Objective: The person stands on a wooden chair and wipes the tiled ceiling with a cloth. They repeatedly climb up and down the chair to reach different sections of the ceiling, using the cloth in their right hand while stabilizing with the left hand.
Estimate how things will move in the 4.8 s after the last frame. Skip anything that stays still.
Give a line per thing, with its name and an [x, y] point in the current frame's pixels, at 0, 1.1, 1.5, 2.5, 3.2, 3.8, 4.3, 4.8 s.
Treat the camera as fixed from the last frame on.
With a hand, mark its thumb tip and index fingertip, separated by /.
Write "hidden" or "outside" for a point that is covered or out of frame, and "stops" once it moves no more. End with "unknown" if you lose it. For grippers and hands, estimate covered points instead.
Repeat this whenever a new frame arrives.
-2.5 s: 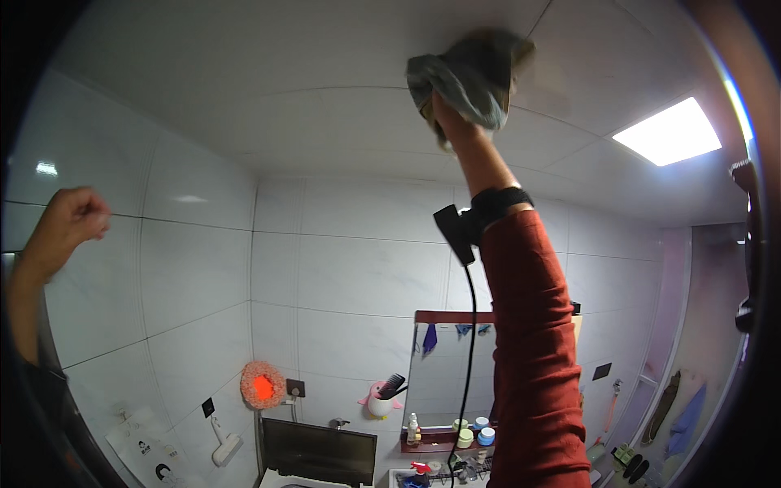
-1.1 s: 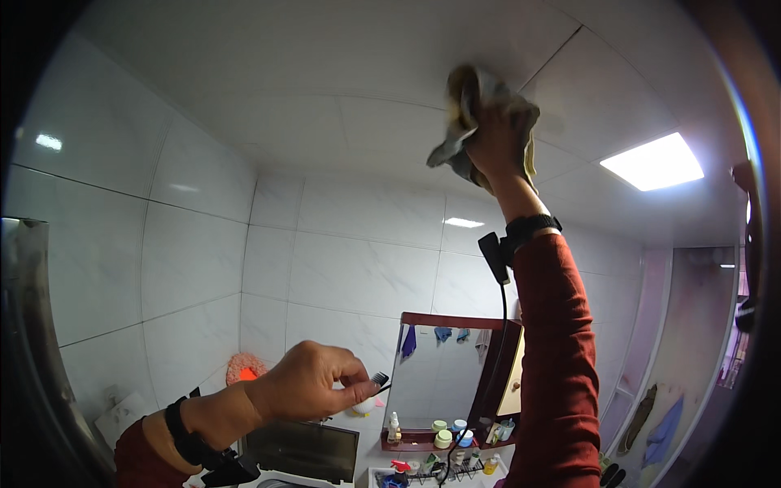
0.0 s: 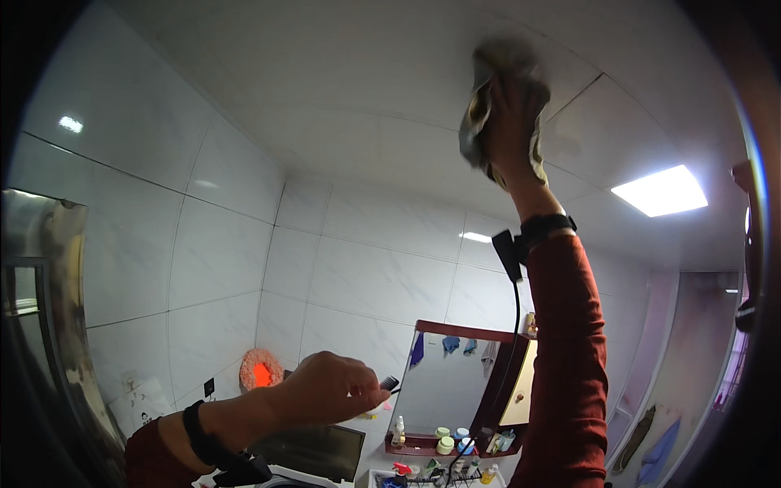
gray and yellow cleaning cloth: [504, 107] [489, 134] [518, 128] [648, 143] [643, 128] [667, 117] [650, 102] [670, 77]
left hand: [382, 402]/[365, 398] [286, 336]/[278, 309] [304, 329]/[297, 305] [438, 357]/[439, 332] [462, 365]/[464, 346] [463, 371]/[464, 352] [456, 366]/[458, 348] [460, 360]/[460, 344]
right hand: [487, 108]/[489, 76] [451, 126]/[463, 95] [500, 121]/[511, 98] [622, 120]/[636, 100] [635, 123]/[643, 113] [635, 113]/[646, 91] [627, 108]/[636, 104] [639, 103]/[639, 76]

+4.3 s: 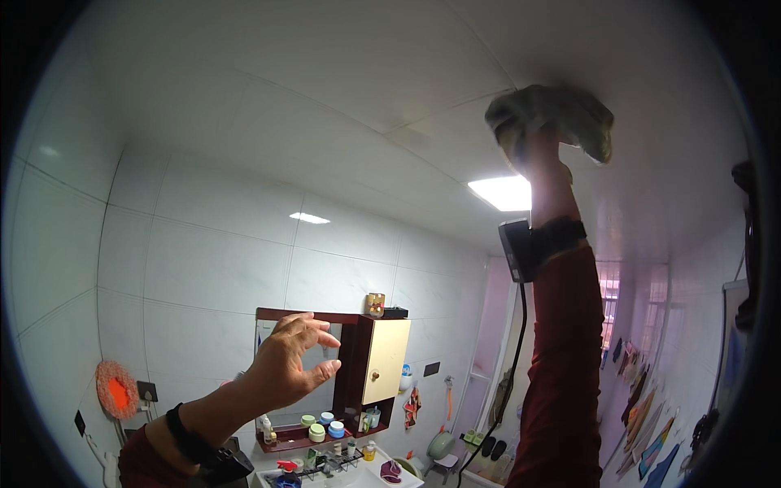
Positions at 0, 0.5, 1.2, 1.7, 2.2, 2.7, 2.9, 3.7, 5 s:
gray and yellow cleaning cloth: [545, 122] [571, 107] [644, 81] [654, 86] [661, 93] [543, 71] [606, 56] [563, 77] [650, 147]
left hand: [336, 368]/[332, 349] [338, 361]/[333, 343] [392, 366]/[390, 348] [367, 351]/[363, 335] [371, 349]/[367, 339] [390, 363]/[384, 356] [383, 353]/[378, 348] [368, 349]/[365, 343] [426, 348]/[420, 344]
right hand: [518, 121]/[529, 120] [529, 119]/[538, 97] [596, 71]/[622, 56] [605, 81]/[627, 50] [621, 94]/[629, 59] [546, 64]/[543, 24] [551, 49]/[566, 7] [523, 67]/[525, 15] [621, 132]/[634, 113]

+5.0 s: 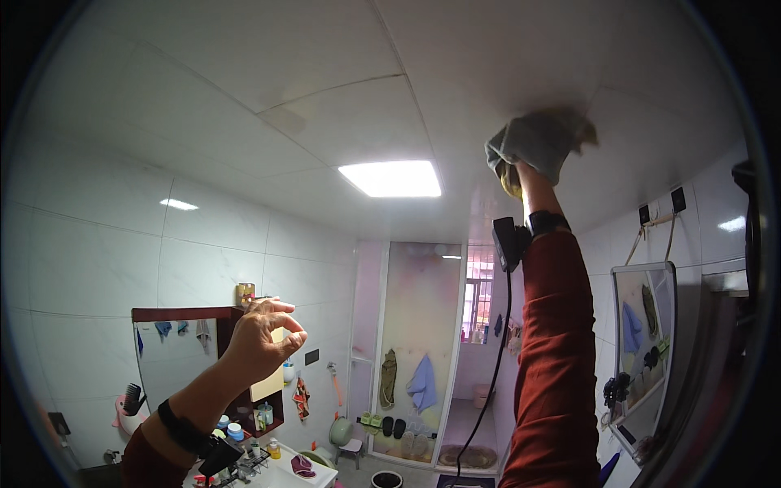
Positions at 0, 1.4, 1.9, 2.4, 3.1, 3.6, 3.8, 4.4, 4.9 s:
gray and yellow cleaning cloth: [537, 144] [586, 160] [591, 143] [524, 159] [517, 174] [518, 186] [447, 156] [364, 115] [298, 83]
left hand: [302, 338]/[297, 335] [371, 345]/[365, 341] [351, 342]/[344, 339] [286, 339]/[278, 338] [340, 346]/[333, 345] [351, 328]/[340, 328] [353, 332]/[342, 332] [270, 347]/[260, 347] [115, 355]/[104, 338]
right hand: [508, 128]/[525, 113] [570, 145]/[596, 125] [555, 108]/[581, 101] [476, 148]/[499, 127] [500, 162]/[525, 140] [524, 165]/[554, 153] [447, 148]/[484, 126] [364, 107]/[419, 83] [276, 78]/[301, 50]

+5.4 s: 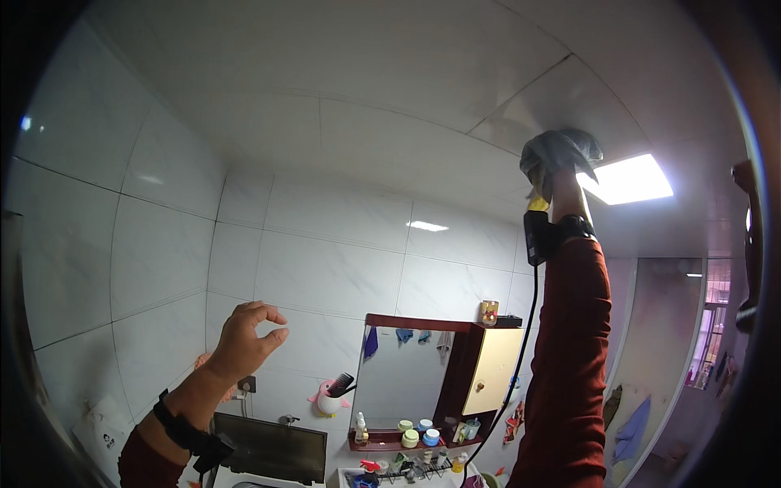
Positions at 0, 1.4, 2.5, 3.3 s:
gray and yellow cleaning cloth: [558, 159] [392, 116] [231, 21] [242, 29]
left hand: [286, 332]/[280, 324] [145, 309]/[133, 277] [43, 226]/[32, 212] [43, 229]/[34, 197]
right hand: [533, 138]/[553, 118] [385, 102]/[397, 65] [224, 25]/outside [221, 26]/outside

